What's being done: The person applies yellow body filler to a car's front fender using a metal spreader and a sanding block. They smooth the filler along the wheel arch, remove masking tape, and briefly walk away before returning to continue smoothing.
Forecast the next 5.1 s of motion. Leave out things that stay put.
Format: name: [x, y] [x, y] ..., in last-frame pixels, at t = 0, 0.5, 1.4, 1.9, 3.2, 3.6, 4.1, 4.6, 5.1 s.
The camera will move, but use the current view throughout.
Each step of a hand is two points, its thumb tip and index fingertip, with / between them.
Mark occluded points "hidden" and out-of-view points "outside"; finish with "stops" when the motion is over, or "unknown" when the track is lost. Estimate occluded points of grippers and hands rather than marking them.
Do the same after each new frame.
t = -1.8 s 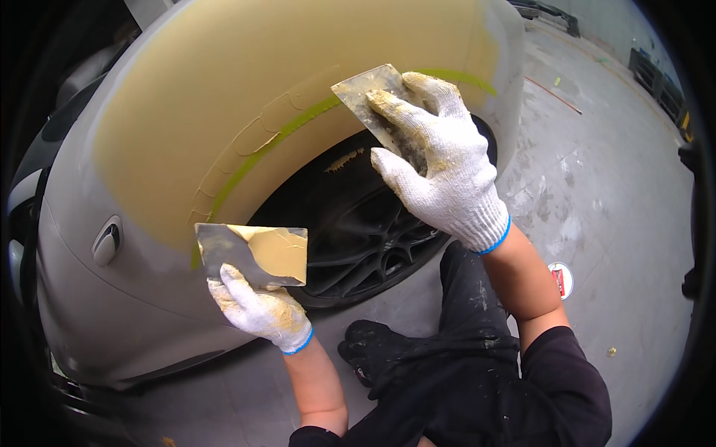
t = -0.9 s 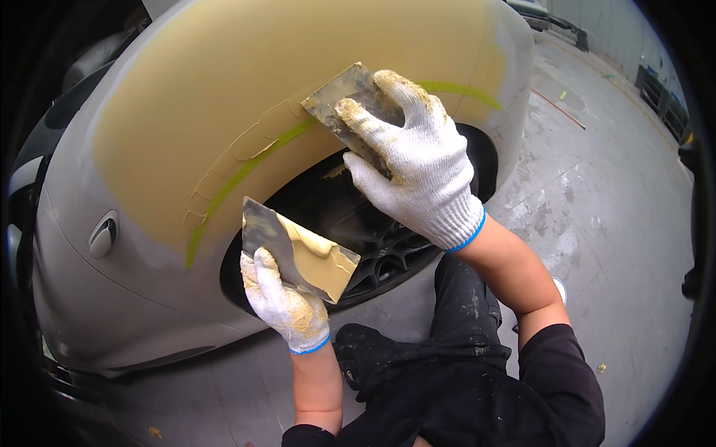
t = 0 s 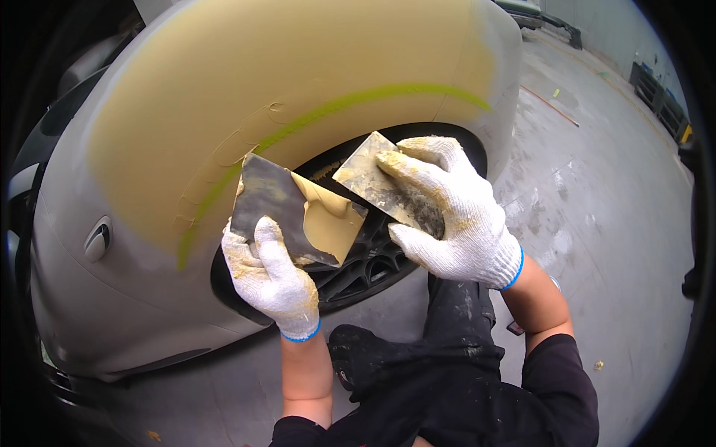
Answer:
small metal filler spreader: [386, 184] [372, 132] [406, 95] [421, 106] [452, 112] [457, 107] [467, 206] [447, 229] [556, 221]
wide metal blade with yellow filler: [294, 212] [220, 239] [279, 226] [306, 214] [305, 198] [324, 204] [409, 212] [415, 251] [476, 237]
left hand: [265, 222]/[250, 202] [186, 257]/[177, 242] [246, 237]/[239, 213] [274, 221]/[269, 197] [279, 211]/[259, 190] [301, 210]/[286, 187] [377, 205]/[378, 191] [404, 256]/[396, 232] [462, 230]/[452, 219]
right hand: [408, 226]/[395, 165] [374, 171]/[378, 120] [402, 127]/[414, 87] [412, 135]/[424, 96] [444, 138]/[457, 106] [448, 131]/[462, 100] [485, 241]/[453, 195] [461, 239]/[441, 228] [549, 236]/[546, 214]

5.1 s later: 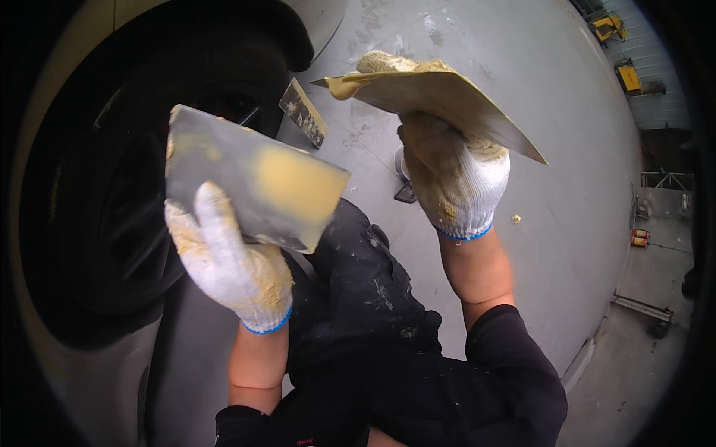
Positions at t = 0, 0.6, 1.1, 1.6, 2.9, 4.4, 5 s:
small metal filler spreader: [436, 103] hidden [52, 128] [96, 241] [121, 200] [129, 81] [119, 224]
wide metal blade with yellow filler: [251, 179] [55, 152] [213, 373] [331, 231] [330, 160] [338, 141] [332, 163]
left hand: [205, 193]/[196, 163] [48, 214]/[35, 207] [221, 399]/[216, 389] [338, 248]/[328, 255] [333, 179]/[327, 184] [341, 159]/[334, 164] [336, 184]/[332, 186]

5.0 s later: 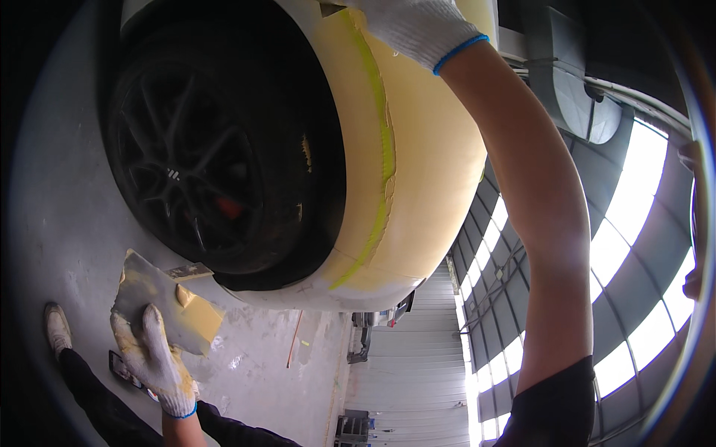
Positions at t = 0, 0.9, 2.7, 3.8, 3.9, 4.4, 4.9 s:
small metal filler spreader: [333, 8] [371, 259] [397, 146] [280, 349] [267, 347] [333, 261] outside
wide metal blade with yellow filler: [167, 303] [191, 324] [199, 311] [211, 330] [199, 321] [197, 304] [199, 299]
left hand: [144, 311]/[126, 294] [177, 332]/[158, 312] [175, 318]/[164, 301] [191, 327]/[175, 309] [184, 324]/[170, 306] [167, 302]/[163, 286] [170, 296]/[164, 280]
right hand: [375, 21]/[352, 7] [353, 264]/[353, 249] [385, 150]/[364, 126] [286, 358]/[272, 345] [284, 346]/[269, 333] [350, 270]/[337, 253] [374, 1]/outside

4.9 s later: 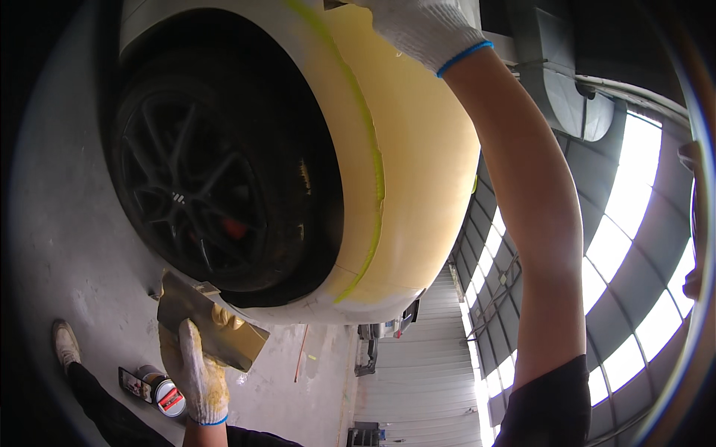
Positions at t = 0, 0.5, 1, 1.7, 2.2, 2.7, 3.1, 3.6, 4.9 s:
small metal filler spreader: [335, 4] [350, 86] [394, 243] [313, 371] outside hidden outside hidden [60, 107]
wide metal blade with yellow filler: [210, 323] [209, 328] [203, 345] [250, 369] [136, 406] outside outside hidden hidden
left hand: [181, 321]/[173, 304] [180, 331]/[171, 314] [187, 351]/[164, 334] [224, 369]/[208, 348] [102, 406]/[97, 363] [127, 443]/[135, 427] outside/[168, 442] unknown
right hand: [378, 14]/[347, 0] [359, 79]/[347, 68] [375, 250]/[368, 232] [318, 377]/[309, 361] outside/[185, 432] unknown

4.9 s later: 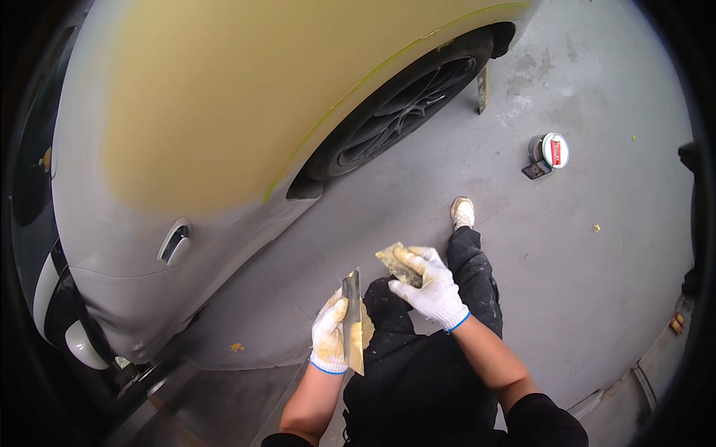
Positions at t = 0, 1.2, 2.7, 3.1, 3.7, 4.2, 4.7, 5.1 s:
small metal filler spreader: [402, 265] [511, 158] [519, 16] [511, 32] [552, 168] [542, 184] [559, 8] [553, 3]
wide metal blade with yellow filler: [354, 322] [439, 240] [468, 249] [478, 234] [503, 203] [487, 193] [477, 212] [469, 219]
left hand: [335, 299]/[346, 303] [424, 207]/[439, 219] [455, 207]/[458, 216] [466, 198]/[471, 205] [488, 171]/[496, 180] [464, 160]/[474, 163] [445, 181]/[471, 174] [437, 187]/[462, 179]
right hand: [393, 290]/[396, 257] [514, 162]/[495, 150] [532, 44]/[531, 42] [525, 59]/[523, 57] [560, 176]/[532, 154] [548, 182]/[540, 176] [555, 14]/[556, 8] [551, 11]/[552, 7]

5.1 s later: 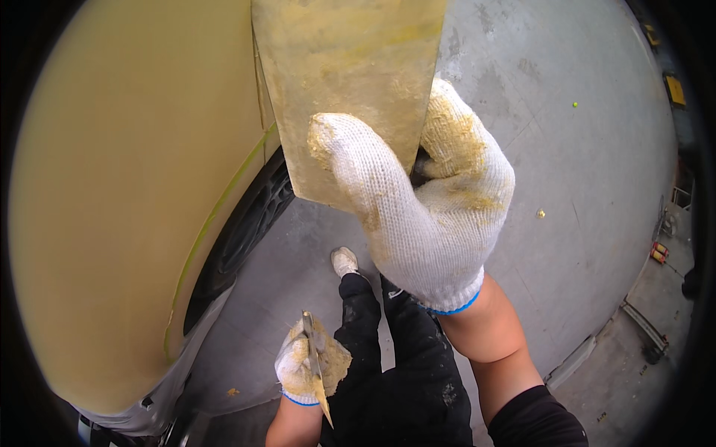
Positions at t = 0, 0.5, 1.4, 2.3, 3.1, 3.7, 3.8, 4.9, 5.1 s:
small metal filler spreader: [347, 89] [333, 146] [425, 255] [349, 98] [338, 84] [338, 78] [339, 78] [383, 134] [362, 91]
wide metal blade with yellow filler: [317, 367] [316, 367] [314, 359] [329, 357] [329, 353] [330, 355] [331, 355] [367, 326] [372, 327]
left hand: [283, 343]/[308, 323] [293, 340]/[312, 326] [285, 318]/[300, 304] [290, 327]/[313, 310] [297, 323]/[317, 318] [299, 322]/[319, 319] [300, 319]/[319, 317] [323, 313]/[336, 287] [328, 315]/[342, 291]
right hand: [332, 131]/[345, 103] [325, 195]/[329, 175] [435, 288]/[397, 238] [339, 134]/[357, 67] [336, 107]/[339, 41] [346, 98]/[335, 27] [352, 93]/[337, 23] [399, 180]/[371, 140] [366, 124]/[359, 63]

